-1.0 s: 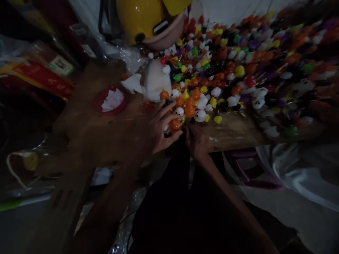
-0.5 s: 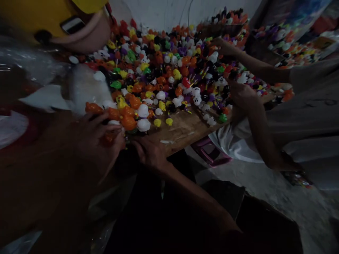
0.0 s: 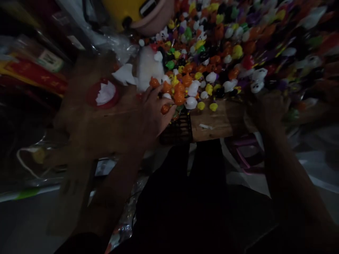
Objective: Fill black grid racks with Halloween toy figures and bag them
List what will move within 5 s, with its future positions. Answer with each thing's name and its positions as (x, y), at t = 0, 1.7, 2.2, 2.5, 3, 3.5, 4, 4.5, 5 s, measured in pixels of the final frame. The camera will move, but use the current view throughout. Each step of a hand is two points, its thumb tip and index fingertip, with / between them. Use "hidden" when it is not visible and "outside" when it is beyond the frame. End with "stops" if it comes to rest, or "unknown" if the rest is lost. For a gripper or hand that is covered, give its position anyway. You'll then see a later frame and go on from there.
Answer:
white ghost toy: hidden hidden (187, 113) (184, 112) (184, 115) (182, 116) (172, 116) (159, 116) (159, 116)
white ghost toy: hidden hidden hidden hidden hidden (203, 116) (182, 116) stops
left hand: (172, 106)/(171, 105) (178, 106)/(176, 106) (179, 103)/(177, 107) (185, 112)/(178, 108) (186, 114)/(185, 107) (184, 118)/(183, 111) (185, 122)/(185, 109) (138, 80)/(149, 70) (161, 97)/(170, 84)

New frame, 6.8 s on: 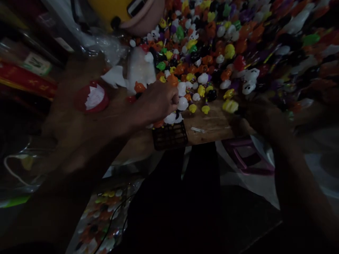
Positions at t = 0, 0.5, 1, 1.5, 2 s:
yellow pumpkin toy: (230, 107) (198, 110) (191, 115) (186, 113) (188, 116)
left hand: (172, 105)/(173, 107) (174, 111)/(175, 110) (176, 106)/(178, 105) (178, 101)/(180, 102) unknown
right hand: (237, 115)/(236, 113) (180, 119)/(181, 117) (178, 122)/(183, 119) (174, 122)/(177, 120) (176, 125)/(177, 125)

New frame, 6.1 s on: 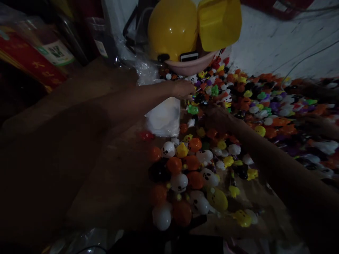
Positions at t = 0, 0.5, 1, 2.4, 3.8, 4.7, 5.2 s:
green pumpkin toy: (193, 109) (204, 134) (222, 174) (173, 221) outside stops
black toy figure: hidden (158, 69) outside (127, 228) (196, 232) (185, 207) (182, 228)
left hand: (189, 101)/(188, 99) (172, 83)/(165, 89) outside/(95, 245) (150, 245)/(148, 241) outside/(159, 231) outside/(162, 222) (127, 252)/outside
right hand: (207, 120)/(204, 119) (233, 136)/(232, 147) (216, 185)/(215, 183) (160, 210)/(165, 205) (181, 232)/(183, 219) (172, 210)/(175, 207) outside

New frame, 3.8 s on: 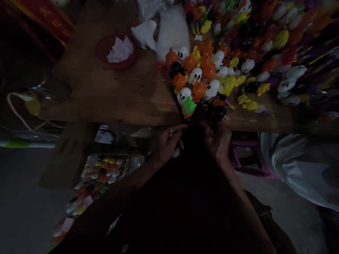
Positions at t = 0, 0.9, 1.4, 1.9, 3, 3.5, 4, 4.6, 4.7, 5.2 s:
black toy figure: (216, 113) (205, 106) (208, 103) stops
white ghost toy with dark stem: (176, 152) (177, 153) (175, 172) (182, 164) (244, 123) (231, 102) (228, 104) stops
left hand: (183, 131)/(186, 126) (188, 131)/(187, 126) (169, 116)/(189, 134) (193, 148)/(193, 150) (220, 118)/(241, 101) (214, 100)/(221, 98) (211, 99)/(219, 95) (218, 104)/(223, 99) (219, 105)/(223, 100) (218, 108)/(219, 102)
right hand: (203, 122)/(204, 119) (194, 115)/(196, 117) (194, 146)/(185, 141) (200, 153)/(193, 151) (217, 134)/(216, 129) (208, 110)/(204, 110) (207, 113)/(205, 113) (249, 111)/(242, 105) (250, 106)/(244, 104) (241, 96)/(236, 97)

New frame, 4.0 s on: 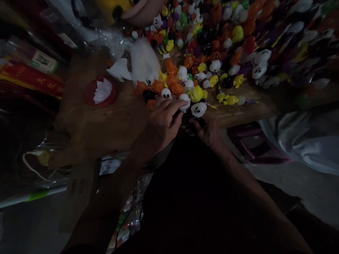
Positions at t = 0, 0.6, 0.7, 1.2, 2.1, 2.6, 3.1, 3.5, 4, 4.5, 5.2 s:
black grid rack: (185, 127) (185, 127) (185, 127) (185, 127) (185, 127) (185, 127) (185, 127) (185, 127) (186, 128) (188, 120) (192, 116)
white cat toy: hidden hidden hidden (205, 80) (212, 105) (216, 101) (205, 103) (207, 91) stops
yellow cat toy with white ball: (229, 99) (229, 99) (229, 99) (229, 99) (229, 99) (229, 99) (229, 99) (229, 99) (229, 99) (243, 95) (193, 119)
left hand: (180, 111)/(188, 104) (192, 111)/(197, 105) (193, 112)/(197, 105) (194, 114)/(195, 108) (200, 103)/(206, 94) (202, 99)/(206, 91) (221, 54)/(226, 56) (159, 123)/(152, 113) (174, 134)/(171, 131) (179, 124)/(177, 124) (186, 130)/(176, 125)
right hand: (190, 120)/(189, 119) (227, 106)/(220, 103) (228, 101)/(223, 100) (218, 93)/(214, 96) (200, 114)/(199, 119) (197, 112)/(201, 119) (197, 116)/(195, 117) (199, 117)/(195, 113) (244, 107)/(240, 101) (232, 116)/(228, 114) (183, 129)/(185, 129)

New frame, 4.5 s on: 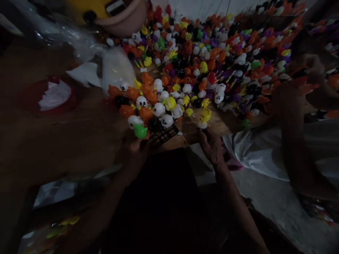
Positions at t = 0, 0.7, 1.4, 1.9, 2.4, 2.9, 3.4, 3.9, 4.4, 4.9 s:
black grid rack: (160, 134) (168, 129) (162, 133) (161, 136) (160, 135) (160, 130) (157, 131) (156, 131) (159, 130) (162, 132)
yellow cat toy with white ball: (205, 116) (159, 137) (151, 143) (146, 139) stops
black toy with yellow ball: hidden hidden hidden hidden (184, 102) (190, 121) (194, 128) (188, 133) (191, 131) (172, 130)
left hand: (150, 138)/(149, 138) (158, 143)/(148, 138) (155, 145)/(149, 136) (152, 142)/(147, 135) (153, 139)/(147, 133) (153, 141)/(147, 133) (152, 143)/(136, 135) (150, 145)/(146, 140) (151, 143)/(150, 141) (152, 143)/(151, 140)
right hand: (198, 132)/(195, 130) (154, 144)/(157, 144) (169, 143)/(165, 135) (190, 96)/(189, 98) (187, 90)/(184, 90) (199, 114)/(200, 114) (204, 133)/(202, 129) (200, 138)/(198, 137) (189, 141)/(185, 139) (157, 138)/(158, 141)

